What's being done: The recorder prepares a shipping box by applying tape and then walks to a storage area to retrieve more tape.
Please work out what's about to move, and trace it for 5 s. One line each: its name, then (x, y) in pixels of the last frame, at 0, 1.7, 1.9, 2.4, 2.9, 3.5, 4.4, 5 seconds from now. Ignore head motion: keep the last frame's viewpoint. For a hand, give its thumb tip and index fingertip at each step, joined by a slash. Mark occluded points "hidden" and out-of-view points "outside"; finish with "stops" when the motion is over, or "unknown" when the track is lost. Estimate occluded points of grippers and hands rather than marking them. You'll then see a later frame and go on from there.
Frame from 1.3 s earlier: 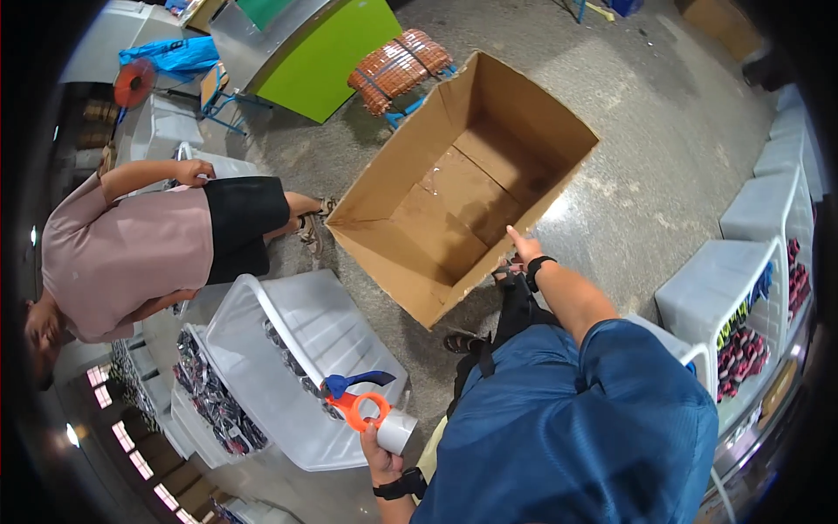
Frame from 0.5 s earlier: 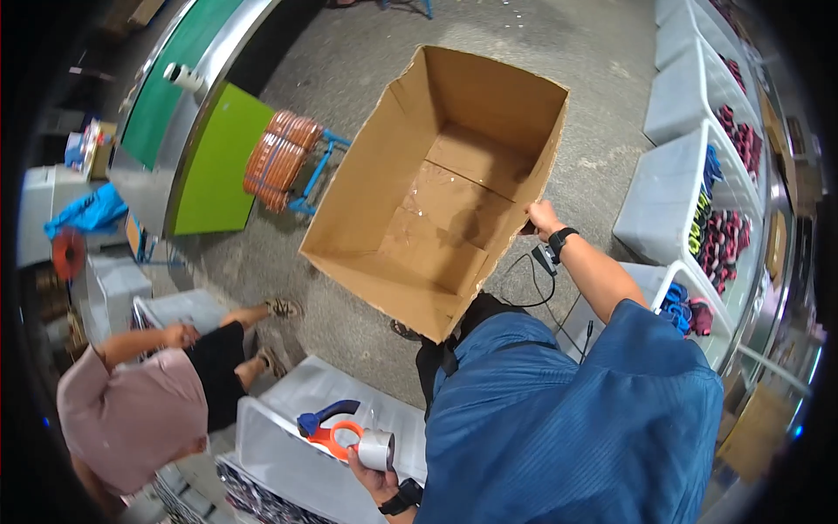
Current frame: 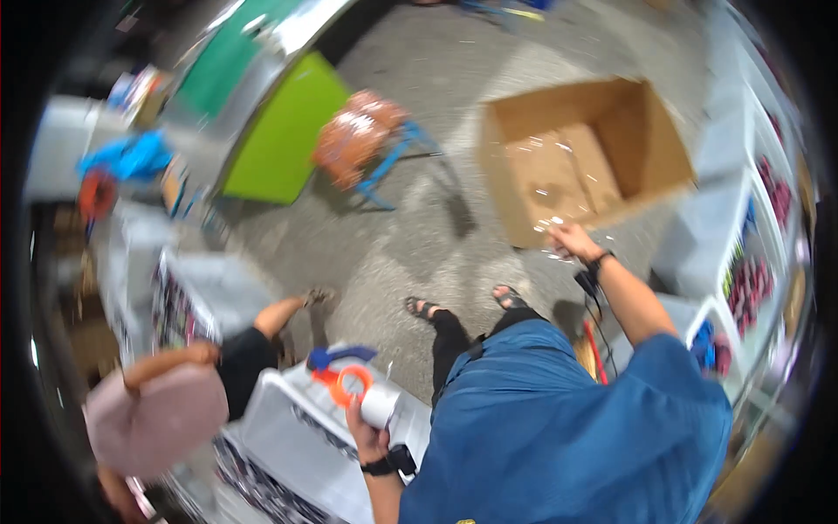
large open cardboard box: (580, 160) (539, 157) (539, 157) (539, 157) (539, 157) (539, 157) hidden hidden
orange and blue tape dispenser: (343, 373) (158, 233) (160, 221) (171, 188) (196, 211) (196, 215) (133, 223) (136, 179)
empty white tape core: (380, 405) (167, 243) (168, 242) (181, 224) (354, 167) hidden hidden hidden
left hand: (350, 399)/(366, 387) (164, 237)/(170, 233) (163, 233)/(169, 229) (169, 206)/(176, 201) (199, 219)/(202, 219) (198, 228)/(200, 229) (124, 239)/(139, 227) (138, 230)/(143, 227)
right hand: (549, 229)/(550, 238) (159, 240)/(170, 238) (155, 230)/(170, 236) (176, 216)/(185, 207) (367, 160)/(365, 157) (375, 137)/(382, 145) (129, 227)/(140, 213) (133, 163)/(138, 179)

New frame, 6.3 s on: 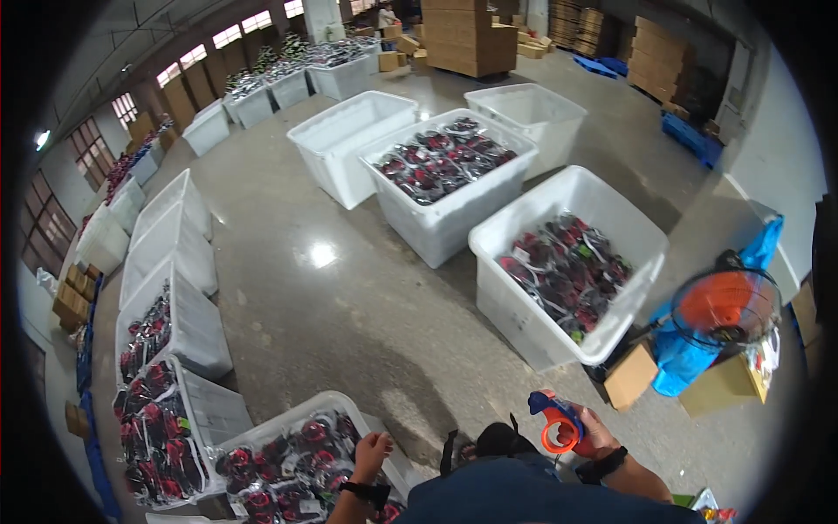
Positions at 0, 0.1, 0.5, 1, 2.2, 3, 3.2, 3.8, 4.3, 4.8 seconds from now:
orange and blue tape dispenser: (557, 423) (528, 391) (409, 234) (394, 236) (284, 150) (301, 99) (310, 101) (359, 76) (398, 85) (457, 66)
left hand: (385, 433)/(389, 439) (376, 418)/(379, 422) (322, 382)/(330, 386) (278, 344)/(280, 351) (213, 214)/(214, 216) (257, 129)/(257, 133) (283, 110)/(283, 113) (341, 77)/(342, 81) (375, 77)/(374, 79) (444, 64)/(444, 67)
right hand: (588, 408)/(557, 406) (554, 370)/(529, 374) (418, 227)/(412, 223) (393, 225)/(397, 228) (286, 144)/(287, 149) (303, 95)/(304, 100) (312, 97)/(313, 103) (359, 74)/(364, 78) (400, 84)/(404, 86) (471, 63)/(474, 67)

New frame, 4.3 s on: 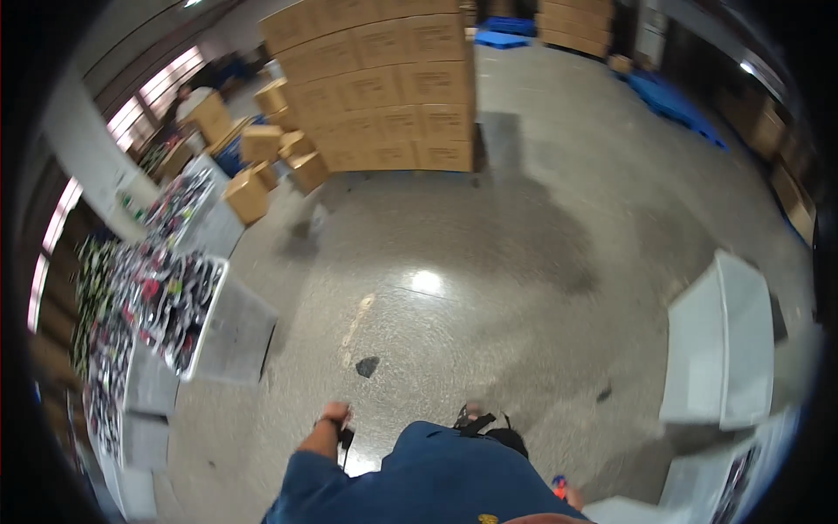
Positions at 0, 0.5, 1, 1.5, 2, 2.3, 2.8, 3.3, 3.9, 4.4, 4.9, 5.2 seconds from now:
orange and blue tape dispenser: (560, 489) (645, 320) (654, 214) (623, 165) (588, 92) (571, 84) (537, 63) (488, 47) (440, 44) (401, 48) (378, 57) (345, 54)
left hand: (358, 410)/(355, 410) (520, 263)/(516, 264) (499, 210)/(495, 218) (532, 116)/(530, 120) (510, 118)/(511, 120) (506, 76)/(506, 77) (495, 78)/(496, 80) (448, 64)/(449, 65) (423, 62)/(424, 63) (382, 63)/(382, 64) (350, 69)/(351, 69) (347, 73)/(346, 75)
right hand: (565, 486)/(568, 475) (647, 276)/(642, 275) (656, 203)/(653, 207) (628, 160)/(625, 164) (587, 90)/(586, 92) (570, 82)/(571, 85) (533, 61)/(534, 64) (485, 47)/(487, 49) (438, 44)/(439, 45) (399, 48)/(401, 49) (376, 56)/(380, 56) (343, 52)/(345, 54)

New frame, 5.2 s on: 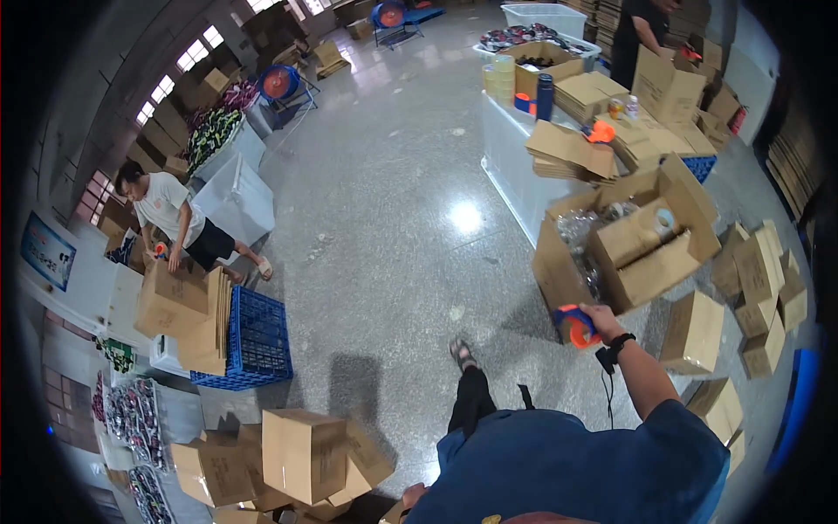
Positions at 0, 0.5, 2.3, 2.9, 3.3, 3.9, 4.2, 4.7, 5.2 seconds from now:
orange and blue tape dispenser: (576, 326) (525, 174) (470, 127) (465, 117) (460, 113) (466, 92) (470, 93) (463, 65) (456, 62)
short stack of clear tape rolls: (490, 79) (490, 79) (490, 79) (490, 79) (490, 79) (494, 77) (497, 82) (481, 65) (474, 53)
left hand: (431, 486)/(427, 486) (351, 283)/(353, 287) (498, 77)/(510, 65) (497, 77)/(502, 77) (497, 79)/(502, 72) (485, 74)/(491, 69) (485, 82)/(490, 79) (475, 56)/(478, 60) (465, 57)/(475, 60)
right hand: (583, 306)/(580, 315) (537, 158)/(524, 164) (477, 130)/(480, 126) (474, 121)/(466, 115) (468, 114)/(471, 112) (478, 91)/(476, 92) (480, 92)/(476, 92) (476, 61)/(480, 66) (471, 55)/(469, 64)

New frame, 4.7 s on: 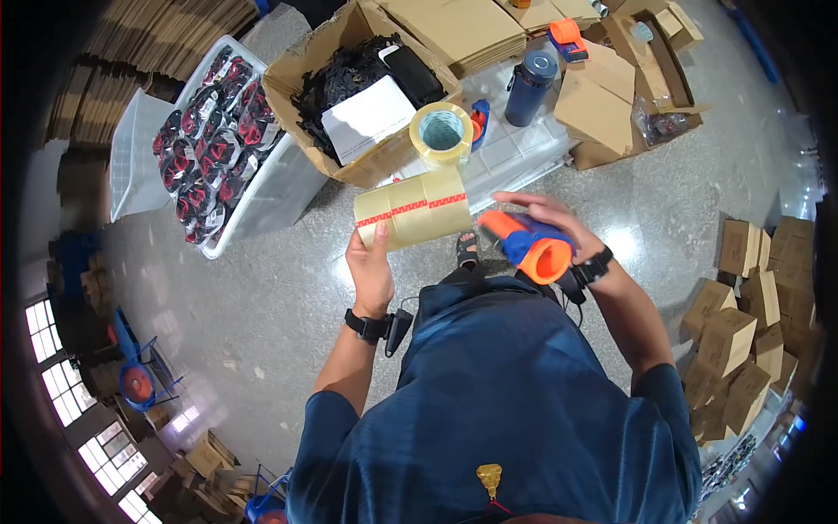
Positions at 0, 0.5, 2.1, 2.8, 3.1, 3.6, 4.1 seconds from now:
orange and blue tape dispenser: (530, 248) (498, 273) (681, 333) (762, 261) (775, 237) (788, 199) (798, 164)
short stack of clear tape rolls: (411, 210) (437, 220) (583, 251) hidden hidden hidden hidden
clear tape roll with red stripe: hidden hidden (653, 260) (749, 272) (783, 222) (792, 178) (797, 157)
left hand: (383, 225)/(385, 217) (434, 249)/(428, 222) (660, 228)/(656, 242) (760, 259)/(744, 253) (791, 206)/(780, 211) (798, 169)/(788, 162) (801, 149)/(792, 145)
right hand: (534, 208)/(505, 203) (481, 225)/(469, 237) (709, 317)/(684, 294) (769, 282)/(756, 259) (782, 250)/(778, 240) (789, 207)/(788, 202) (799, 172)/(796, 164)

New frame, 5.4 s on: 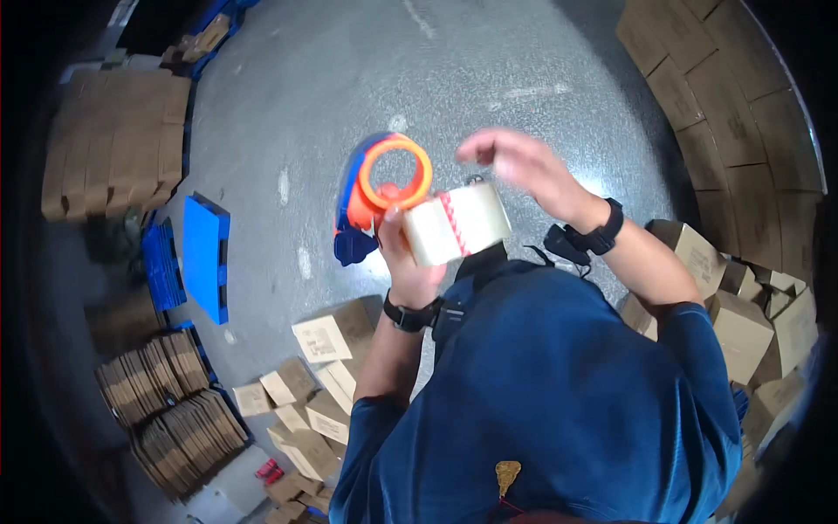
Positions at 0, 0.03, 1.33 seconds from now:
orange and blue tape dispenser: (380, 191) (371, 170) outside
clear tape roll with red stripe: (456, 223) (445, 194) outside
left hand: (388, 213)/(408, 190) (376, 189)/(397, 165) outside
right hand: (497, 163)/(465, 145) (485, 177)/(455, 154) outside

